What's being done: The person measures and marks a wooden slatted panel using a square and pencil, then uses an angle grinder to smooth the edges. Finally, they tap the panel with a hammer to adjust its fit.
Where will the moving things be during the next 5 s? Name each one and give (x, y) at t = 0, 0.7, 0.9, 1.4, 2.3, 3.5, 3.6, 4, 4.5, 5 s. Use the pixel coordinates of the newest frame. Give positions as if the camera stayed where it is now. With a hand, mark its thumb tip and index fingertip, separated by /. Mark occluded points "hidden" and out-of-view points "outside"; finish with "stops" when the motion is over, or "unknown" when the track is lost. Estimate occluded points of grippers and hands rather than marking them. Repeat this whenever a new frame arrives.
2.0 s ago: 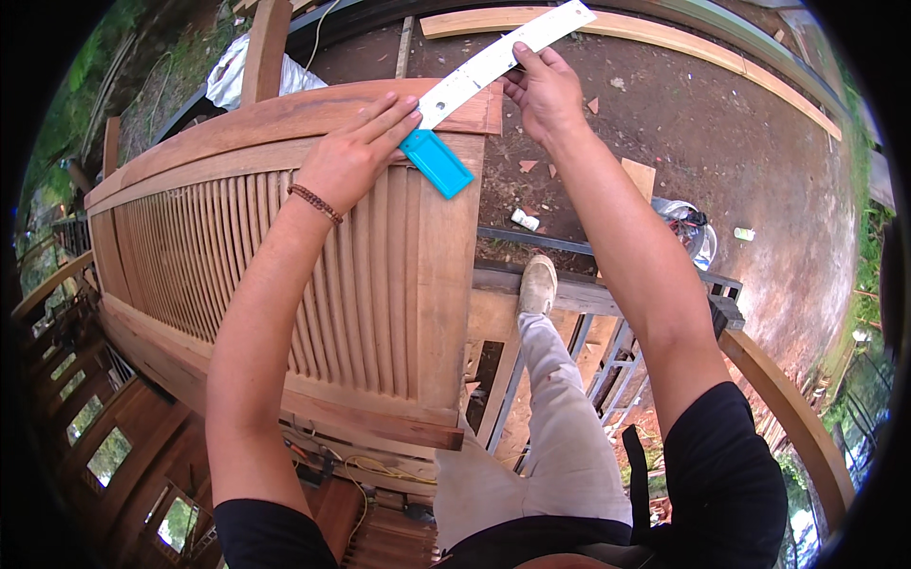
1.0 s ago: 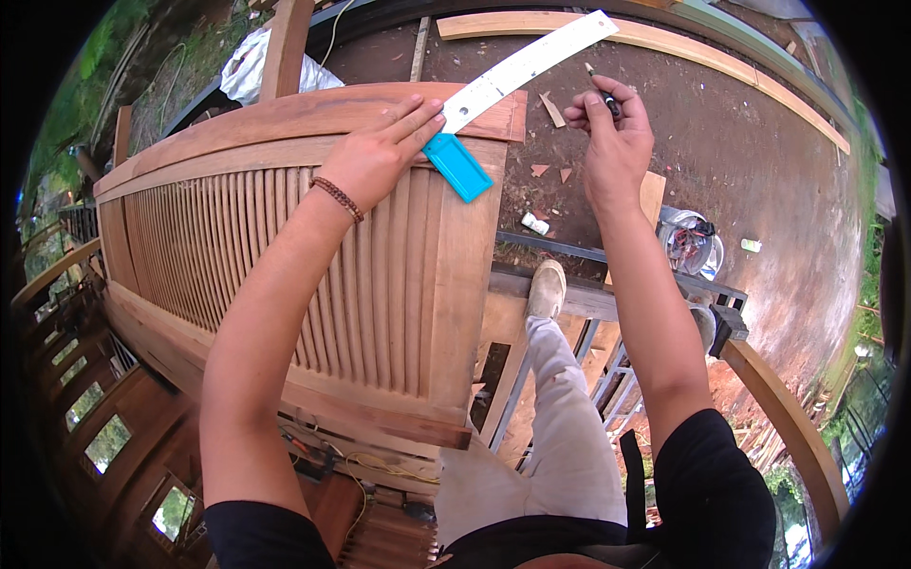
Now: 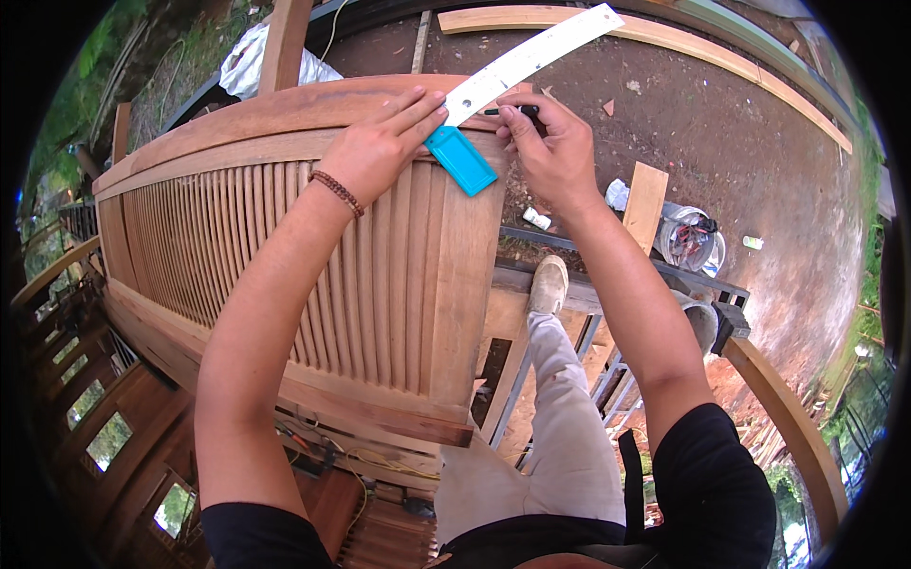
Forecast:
steel try square with turquoise handle: (494, 83) (493, 82) (492, 82) (491, 82) (457, 371) (343, 481) (345, 488) (358, 505) (404, 494) (347, 482)
short black pencil: (510, 111) (495, 120) (493, 122) (610, 71) (479, 354) hidden hidden hidden hidden hidden
left hand: (415, 148)/(442, 108) (415, 149)/(442, 109) (415, 149)/(441, 109) (413, 148)/(442, 109) (476, 427)/(481, 416) (366, 480)/(374, 478) (365, 485)/(374, 483) (364, 510)/(371, 504) (247, 410)/(240, 395) (222, 318)/(214, 303)
right hand: (505, 113)/(503, 108) (491, 123)/(487, 113) (488, 125)/(484, 115) (597, 69)/(594, 62) (456, 363)/(463, 337) (369, 510)/(374, 493) (367, 515)/(373, 499) (378, 520)/(382, 516) (380, 478)/(395, 478) (332, 478)/(340, 480)

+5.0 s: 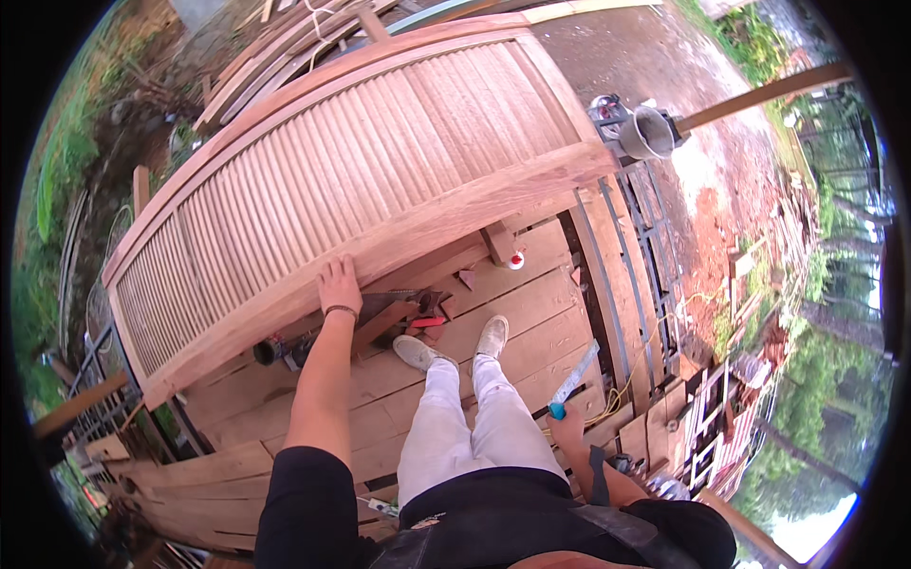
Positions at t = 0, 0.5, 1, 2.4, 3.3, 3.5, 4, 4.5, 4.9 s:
steel try square with turquoise handle: (571, 383) (554, 368) (575, 223) (443, 180) (447, 199) stops
left hand: (351, 282)/(344, 255) (349, 299)/(338, 269) (257, 316)/(261, 320) (436, 413)/(434, 416) (390, 415)/(384, 415) (383, 418)/(376, 416) (379, 418)/(372, 414) (358, 463)/(364, 455) (377, 455)/(381, 449)
right hand: (549, 413)/(557, 410) (529, 386)/(536, 387) (567, 209)/(553, 217) (403, 215)/(424, 203) (662, 485)/(670, 472) (662, 542)/(675, 538) outside (421, 502)/(416, 504) (491, 469)/(479, 468)

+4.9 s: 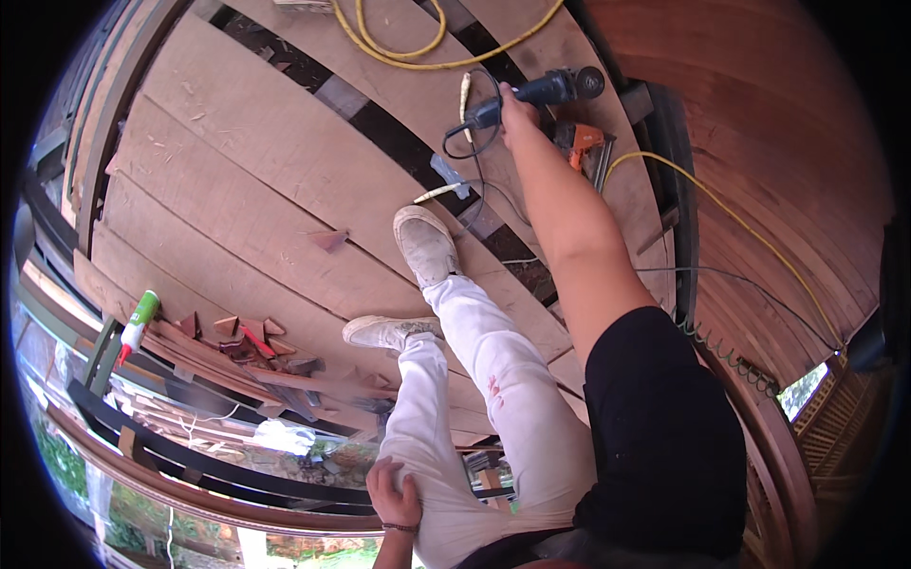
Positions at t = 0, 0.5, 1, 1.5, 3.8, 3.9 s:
dark corded angle grinder: (538, 94) (535, 199) (553, 512) outside (480, 564) (479, 561)
left hand: (408, 478)/(401, 467) (424, 473)/(419, 462) (425, 508)/(421, 492) (542, 535)/(548, 515) (509, 552)/(502, 539) (507, 548)/(499, 535)
right hand: (499, 86)/(506, 105) (480, 204)/(474, 204) (512, 498)/(518, 457) (565, 554)/(565, 530) (463, 560)/(469, 552) (463, 557)/(470, 549)

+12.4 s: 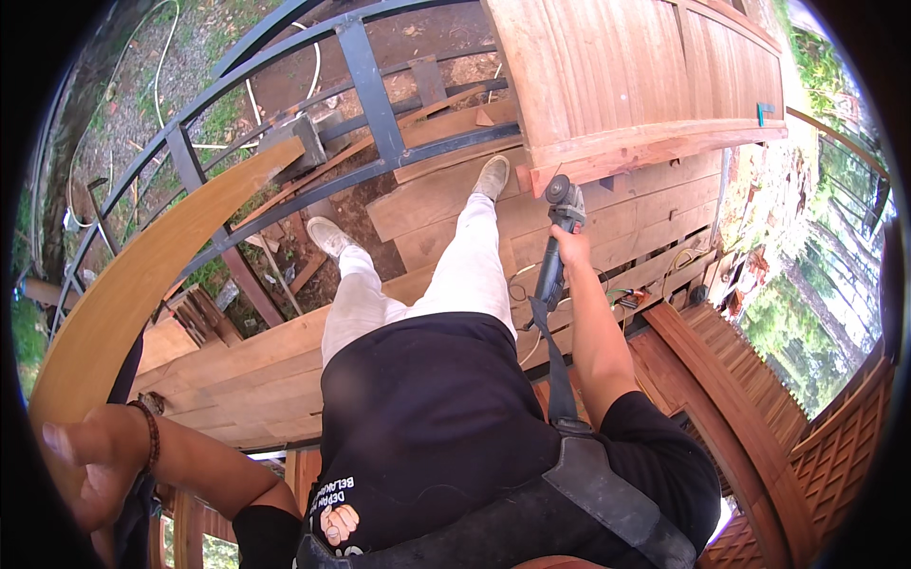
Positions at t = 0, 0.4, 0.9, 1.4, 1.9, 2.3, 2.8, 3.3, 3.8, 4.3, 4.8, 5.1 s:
dark corded angle grinder: (559, 239) (550, 263) (638, 320) (721, 250) (787, 112) outside outside outside outside outside stops
right hand: (550, 230)/(552, 237) (545, 253)/(549, 256) (660, 305)/(642, 306) (728, 234)/(722, 237) (779, 97)/(780, 100) outside outside outside outside outside outside outside

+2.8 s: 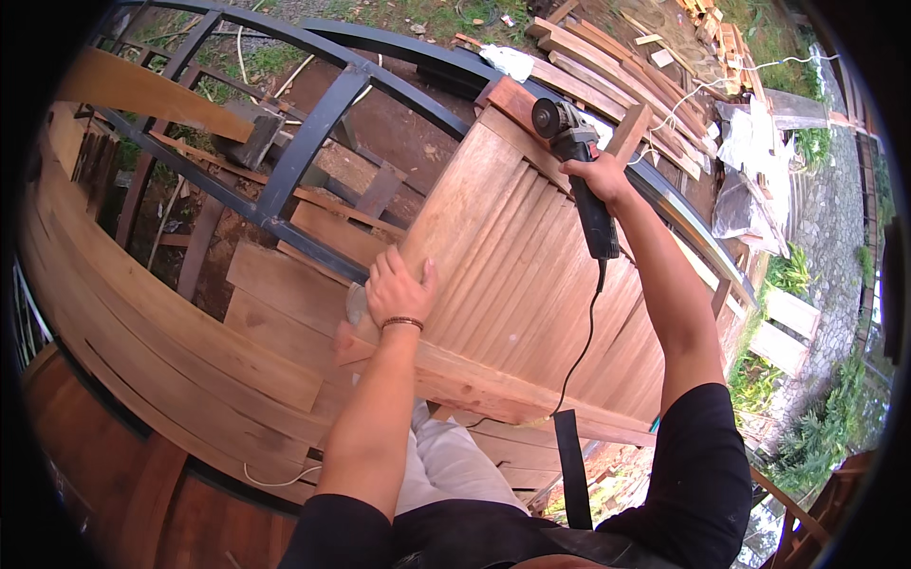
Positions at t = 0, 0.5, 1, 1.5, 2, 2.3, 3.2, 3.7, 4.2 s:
dark corded angle grinder: (585, 178) (580, 175) (578, 175) (580, 174) (580, 173) (581, 167) (579, 157) (574, 146) (571, 137)
right hand: (563, 170)/(573, 173) (561, 172)/(572, 175) (561, 171)/(571, 174) (562, 172)/(572, 174) (561, 171)/(572, 175) (560, 162)/(573, 168) (559, 152)/(570, 156) (556, 143)/(567, 150) (554, 133)/(566, 139)

